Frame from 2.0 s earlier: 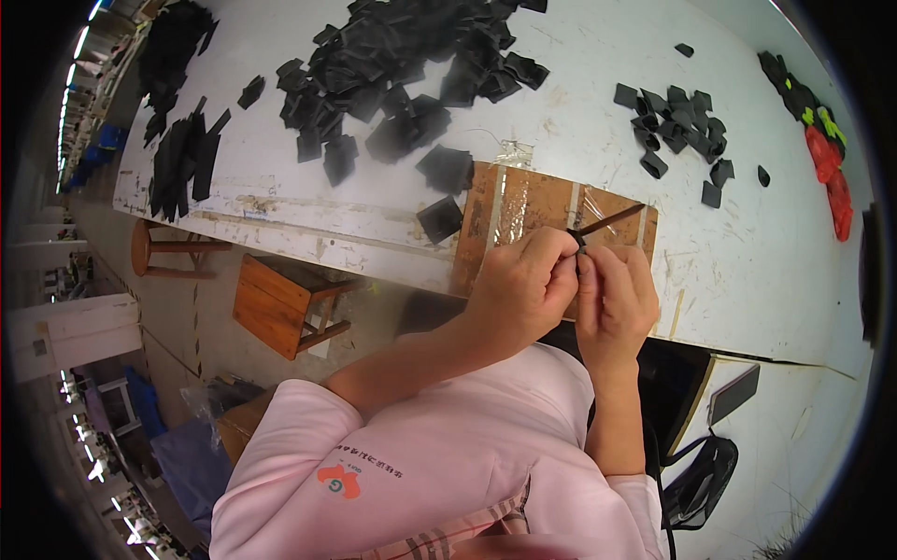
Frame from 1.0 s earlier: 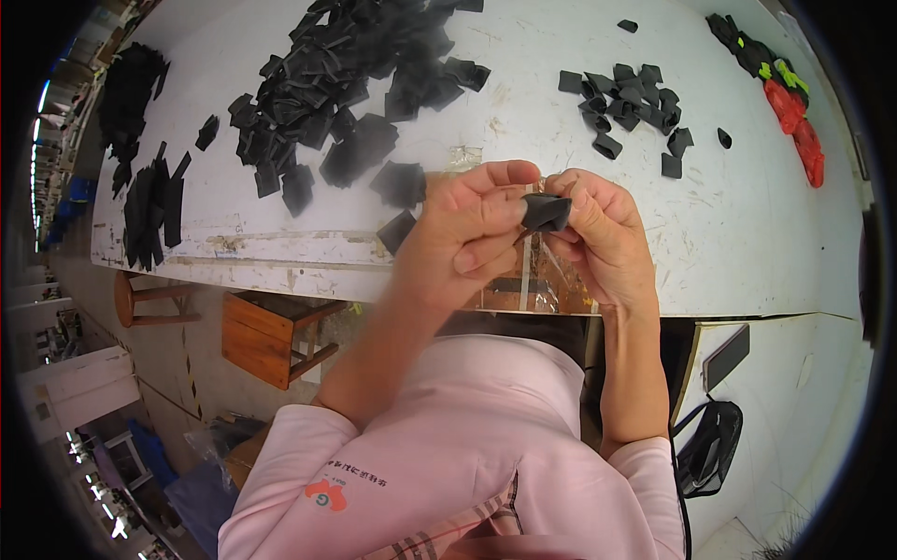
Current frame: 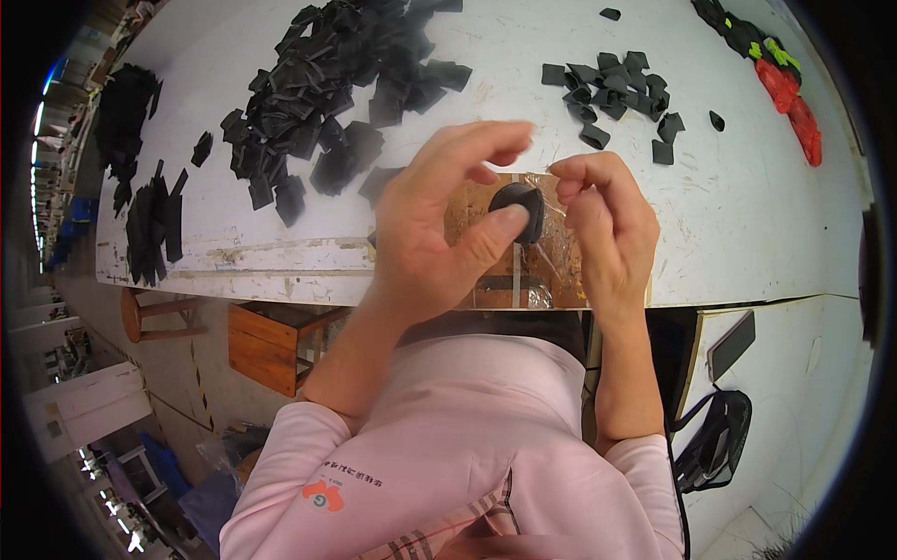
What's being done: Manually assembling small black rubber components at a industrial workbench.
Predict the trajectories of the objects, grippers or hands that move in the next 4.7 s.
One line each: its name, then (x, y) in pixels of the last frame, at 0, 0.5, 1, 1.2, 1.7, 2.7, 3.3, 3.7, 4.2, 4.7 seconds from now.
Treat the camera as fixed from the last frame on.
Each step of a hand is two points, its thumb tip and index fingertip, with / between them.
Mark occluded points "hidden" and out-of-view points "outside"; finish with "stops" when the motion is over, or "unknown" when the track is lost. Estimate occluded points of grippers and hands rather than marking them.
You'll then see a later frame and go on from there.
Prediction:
small black fabric sleeve: (519, 210) (496, 195) (517, 202) (510, 200) (546, 198) hidden hidden hidden hidden hidden
small black fabric sleeve: hidden hidden hidden hidden hidden hidden (446, 202) (459, 210) (498, 234) (518, 255)
small black fabric sleeve: (378, 185) (378, 185) (378, 185) (378, 185) (378, 185) (452, 179) (497, 132) stops
small black fabric sleeve: hidden hidden hidden hidden hidden (412, 221) (440, 235) stops
left hand: (518, 194)/(520, 144) (435, 177)/(457, 174) (521, 205)/(525, 181) (518, 200)/(518, 188) (499, 197)/(497, 187) (407, 178)/(402, 163) (416, 203)/(421, 176) (434, 230)/(444, 219) (490, 249)/(491, 246) (486, 237)/(485, 216)
right hand: (538, 194)/(552, 187) (528, 215)/(539, 193) (537, 221)/(541, 195) (532, 215)/(533, 192) (551, 196)/(559, 193) (479, 276)/(480, 276) (481, 280)/(485, 283) (487, 282)/(492, 284) (510, 252)/(513, 240) (545, 236)/(525, 260)

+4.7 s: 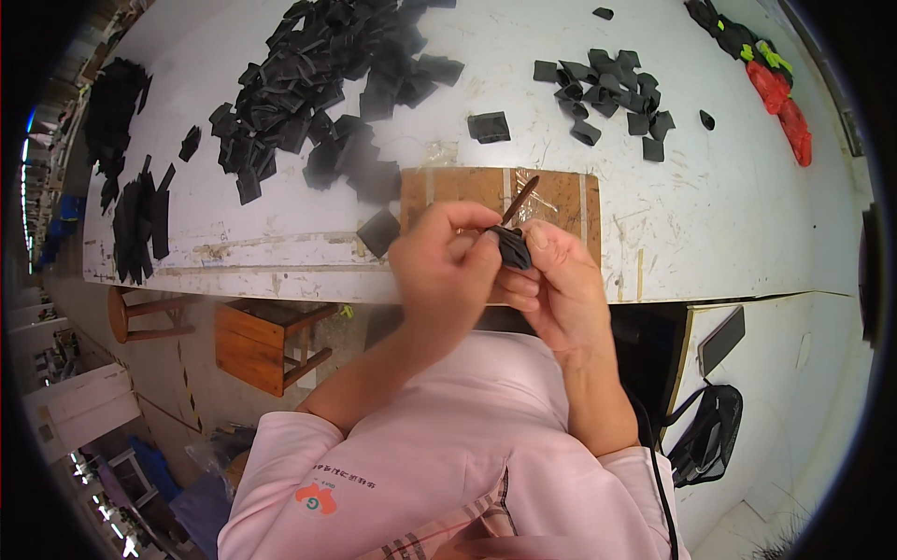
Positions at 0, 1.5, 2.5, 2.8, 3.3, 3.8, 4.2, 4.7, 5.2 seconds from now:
small black fabric sleeve: (512, 248) (492, 181) (515, 189) (521, 204) (682, 61) hidden hidden hidden hidden
small black fabric sleeve: (489, 127) (489, 127) (489, 127) (489, 127) (489, 127) (490, 130) (455, 159) (553, 275) (550, 284)
left hand: (479, 229)/(479, 209) (440, 172)/(458, 165) (508, 185)/(504, 172) (510, 205)/(510, 190) (485, 115)/(472, 96) (475, 126)/(466, 122) (452, 176)/(439, 165) (505, 248)/(525, 241) (531, 266)/(532, 263)
right hand: (540, 229)/(520, 252) (528, 194)/(535, 180) (524, 205)/(533, 183) (517, 216)/(526, 199) (640, 114)/(614, 114) (506, 267)/(501, 269) (501, 272)/(505, 259) (557, 253)/(550, 217) (545, 270)/(542, 218)

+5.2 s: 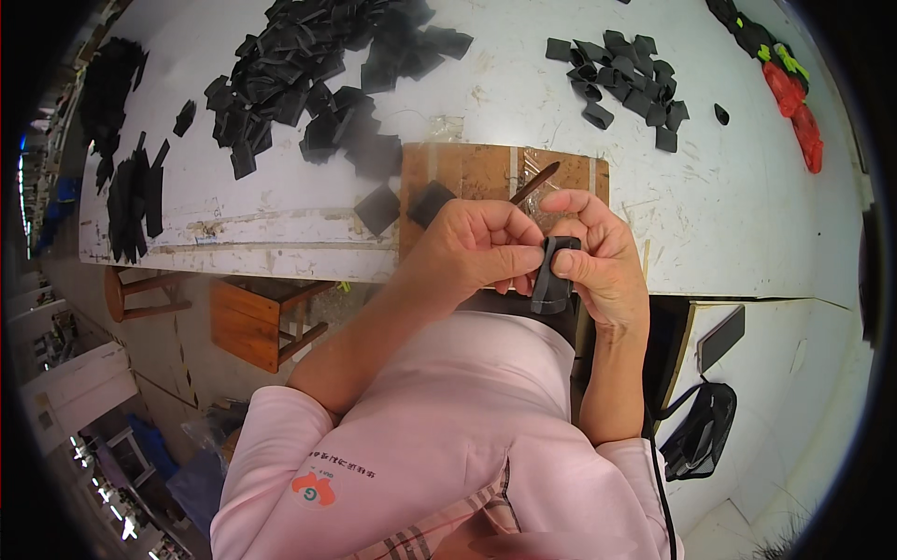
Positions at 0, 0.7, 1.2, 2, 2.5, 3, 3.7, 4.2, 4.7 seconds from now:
small black fabric sleeve: (555, 273) (529, 209) (534, 226) (529, 192) (547, 186) (523, 151) (519, 169) (521, 164) (539, 148)
left hand: (537, 255)/(537, 251) (498, 209)/(496, 195) (499, 214)/(502, 191) (476, 181)/(505, 157) (515, 165)/(505, 97) (435, 145)/(449, 135) (461, 168)/(470, 154) (503, 165)/(506, 144) (519, 166)/(516, 146)
right hand: (552, 259)/(550, 203) (530, 220)/(535, 213) (556, 217)/(538, 231) (550, 152)/(536, 183) (551, 165)/(553, 166) (523, 202)/(550, 162) (526, 191)/(540, 177) (529, 190)/(544, 180) (530, 177)/(547, 169)

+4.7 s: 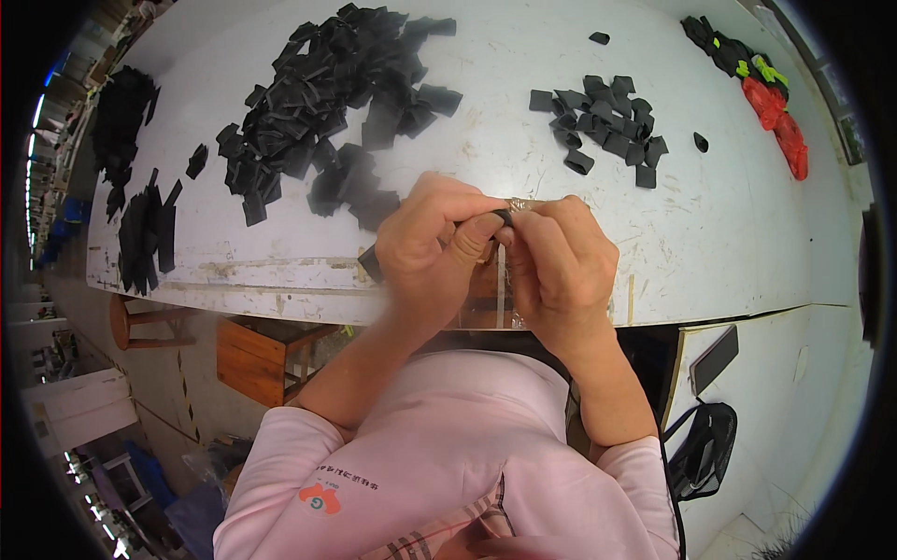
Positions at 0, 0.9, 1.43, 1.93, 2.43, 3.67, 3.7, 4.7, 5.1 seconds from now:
small black fabric sleeve: (502, 217) (517, 260) (614, 181) (609, 167) stops
small black fabric sleeve: (424, 256) (424, 256) (424, 256) (432, 266) (462, 294) (455, 287) (450, 292) (489, 252) (494, 243)
left hand: (495, 225)/(492, 208) (501, 286)/(494, 282) (428, 270)/(423, 261) (424, 262)/(419, 255) (446, 288)/(442, 271) (469, 292)/(466, 288) (465, 288)/(462, 284) (469, 224)/(483, 204) (469, 228)/(480, 199)
right hand: (507, 233)/(519, 226) (524, 288)/(536, 279) (635, 194)/(628, 188) (484, 286)/(481, 293) (486, 285)/(480, 270) (484, 298)/(486, 285) (485, 296)/(485, 283) (528, 210)/(515, 232) (522, 201)/(513, 234)

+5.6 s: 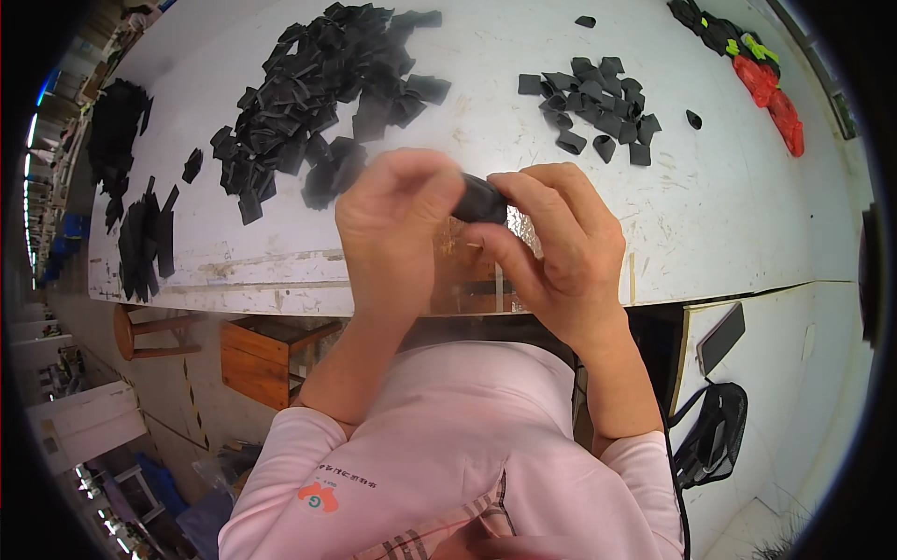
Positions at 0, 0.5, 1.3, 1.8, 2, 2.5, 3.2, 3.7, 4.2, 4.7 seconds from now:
small black fabric sleeve: (479, 200) (470, 200) (497, 210) (507, 202) (602, 63) hidden hidden hidden hidden hidden
small black fabric sleeve: (367, 250) (367, 250) (367, 250) (367, 250) (374, 242) (467, 283) (474, 264) (480, 268) (481, 203) (490, 220)
left hand: (452, 187)/(457, 177) (416, 187)/(439, 184) (485, 214)/(484, 199) (472, 219)/(462, 208) (379, 235)/(367, 222) (453, 285)/(457, 278) (472, 275)/(473, 272) (469, 264)/(470, 242) (448, 203)/(474, 172) (474, 222)/(479, 189)
right hand: (484, 232)/(504, 191) (501, 219)/(501, 196) (495, 221)/(505, 203) (529, 205)/(537, 197) (623, 126)/(597, 136) (477, 257)/(462, 264) (483, 277)/(494, 261) (499, 258)/(496, 260) (514, 172)/(511, 206) (510, 180)/(509, 217)

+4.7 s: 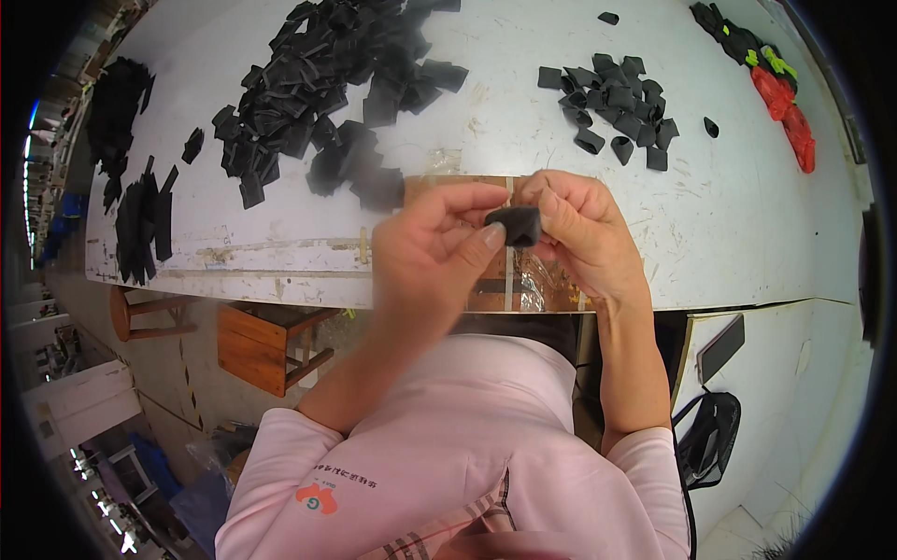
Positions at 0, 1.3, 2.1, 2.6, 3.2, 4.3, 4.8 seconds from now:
small black fabric sleeve: (514, 225) (500, 209) (505, 212) (522, 206) hidden hidden hidden
small black fabric sleeve: (380, 189) (380, 189) (380, 189) (380, 189) (394, 182) (442, 265) (480, 300)
left hand: (494, 224)/(501, 189) (441, 190)/(462, 185) (501, 211)/(503, 200) (518, 206)/(517, 197) (406, 186)/(394, 184) (415, 249)/(423, 250) (459, 284)/(466, 282)
right hand: (537, 184)/(531, 220) (519, 224)/(533, 208) (522, 224)/(527, 210) (531, 223)/(535, 212) (622, 165)/(607, 159) (466, 258)/(458, 244) (493, 266)/(486, 272)

